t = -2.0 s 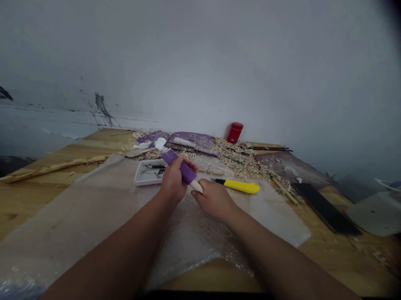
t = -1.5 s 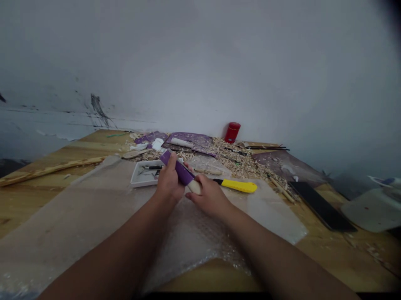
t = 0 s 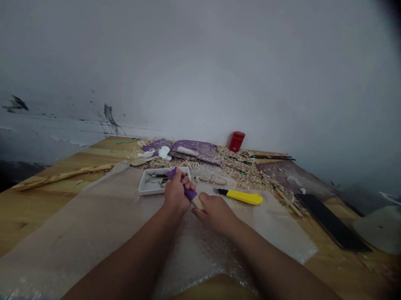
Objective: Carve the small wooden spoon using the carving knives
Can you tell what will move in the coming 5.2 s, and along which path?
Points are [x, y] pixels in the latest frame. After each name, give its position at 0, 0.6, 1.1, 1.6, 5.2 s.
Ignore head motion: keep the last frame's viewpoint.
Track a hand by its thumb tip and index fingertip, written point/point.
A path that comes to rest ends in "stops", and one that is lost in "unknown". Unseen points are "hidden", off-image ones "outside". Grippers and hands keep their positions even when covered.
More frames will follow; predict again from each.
purple sandpaper sheet: [182, 185] [179, 181] [192, 196] [181, 184] [195, 183]
pale wooden spoon blank: [195, 201] [194, 196] [196, 210] [188, 201] hidden
left hand: [179, 166]/[182, 173] [181, 166]/[184, 174] [193, 175]/[193, 180] [181, 170]/[182, 176] [206, 177]/[200, 186]
right hand: [196, 210]/[200, 205] [198, 204]/[200, 199] [154, 158]/[158, 162] [151, 147]/[155, 149] unknown

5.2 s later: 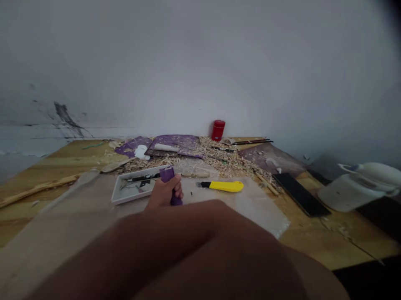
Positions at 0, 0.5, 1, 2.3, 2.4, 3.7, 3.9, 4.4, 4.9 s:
purple sandpaper sheet: [171, 185] [173, 187] hidden [145, 179] [154, 184] [162, 188] [147, 183] [144, 184] [161, 188]
pale wooden spoon blank: hidden [180, 213] hidden [171, 198] [175, 200] [179, 206] [172, 203] [171, 202] [178, 206]
white tissue: hidden hidden [191, 196] [261, 182] stops

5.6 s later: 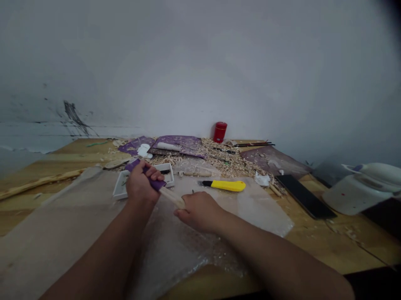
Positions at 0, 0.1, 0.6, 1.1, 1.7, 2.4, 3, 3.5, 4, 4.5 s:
purple sandpaper sheet: [145, 176] [156, 179] [164, 183] [160, 181] [146, 177] [161, 180] [143, 176] [153, 178] [163, 182] [161, 182]
pale wooden spoon blank: [171, 197] [176, 198] [181, 202] [178, 200] [171, 197] [178, 200] [170, 196] [174, 198] [179, 201] [179, 201]
left hand: [154, 163]/[153, 169] [159, 165]/[159, 171] [163, 166]/[163, 172] [162, 166]/[160, 172] [153, 164]/[152, 170] [164, 166]/[163, 171] [153, 164]/[152, 170] [158, 165]/[157, 170] [165, 167]/[163, 173] [167, 167]/[165, 173]

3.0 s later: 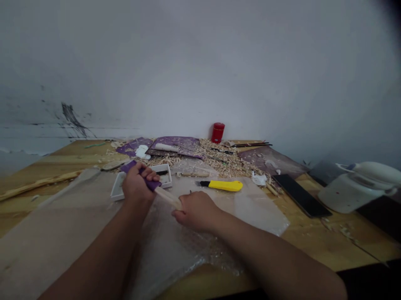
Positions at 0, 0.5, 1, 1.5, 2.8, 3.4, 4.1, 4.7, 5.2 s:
purple sandpaper sheet: [140, 177] [150, 179] [160, 183] [158, 182] [148, 181] [161, 179] [149, 177] [135, 176] [139, 177]
pale wooden spoon blank: [167, 197] [171, 198] [177, 202] [176, 201] [171, 198] [178, 199] [170, 200] [166, 197] [167, 196]
left hand: [151, 165]/[149, 171] [155, 166]/[154, 171] [162, 168]/[160, 174] [164, 168]/[162, 174] [153, 166]/[153, 172] [171, 171]/[165, 168] [158, 164]/[151, 174] [149, 161]/[145, 173] [149, 163]/[145, 173]
right hand: [174, 213]/[183, 209] [175, 213]/[183, 208] [176, 212]/[183, 208] [175, 212]/[183, 208] [173, 213]/[178, 198] [180, 205]/[182, 204] [170, 213]/[176, 215] [172, 209]/[181, 207] [172, 210]/[181, 209]

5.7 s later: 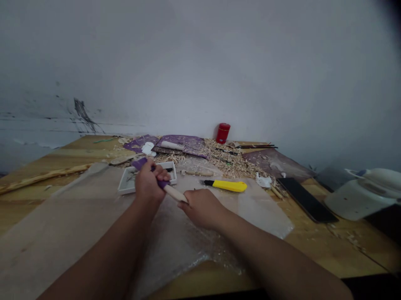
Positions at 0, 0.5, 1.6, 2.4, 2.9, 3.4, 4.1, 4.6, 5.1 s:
purple sandpaper sheet: [151, 173] [158, 177] [161, 177] [163, 178] [157, 177] [162, 178] [152, 174] [163, 178] [160, 178]
left hand: [157, 159]/[155, 167] [161, 162]/[158, 169] [169, 164]/[166, 172] [170, 165]/[167, 173] [163, 164]/[161, 171] [168, 165]/[165, 172] [161, 162]/[159, 169] [170, 165]/[166, 173] [167, 164]/[165, 172]

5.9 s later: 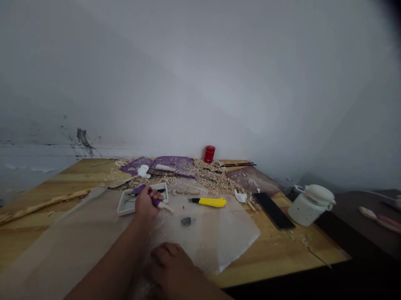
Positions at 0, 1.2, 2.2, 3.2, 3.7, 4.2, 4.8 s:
purple sandpaper sheet: [147, 195] [139, 227] [142, 226] [155, 196] [149, 195] [150, 197] [159, 199]
pale wooden spoon blank: [163, 206] [175, 237] [173, 246] [172, 205] [169, 206] [170, 207] [174, 209]
left hand: [152, 183]/[150, 189] [148, 215]/[144, 222] [143, 212]/[141, 218] [157, 184]/[157, 189] [154, 185]/[153, 191] [156, 186]/[155, 193] [158, 185]/[160, 192]
right hand: outside/[148, 275] [187, 249]/[188, 262] [190, 261]/[187, 260] [174, 207]/[176, 212] [177, 212]/[180, 211] stops

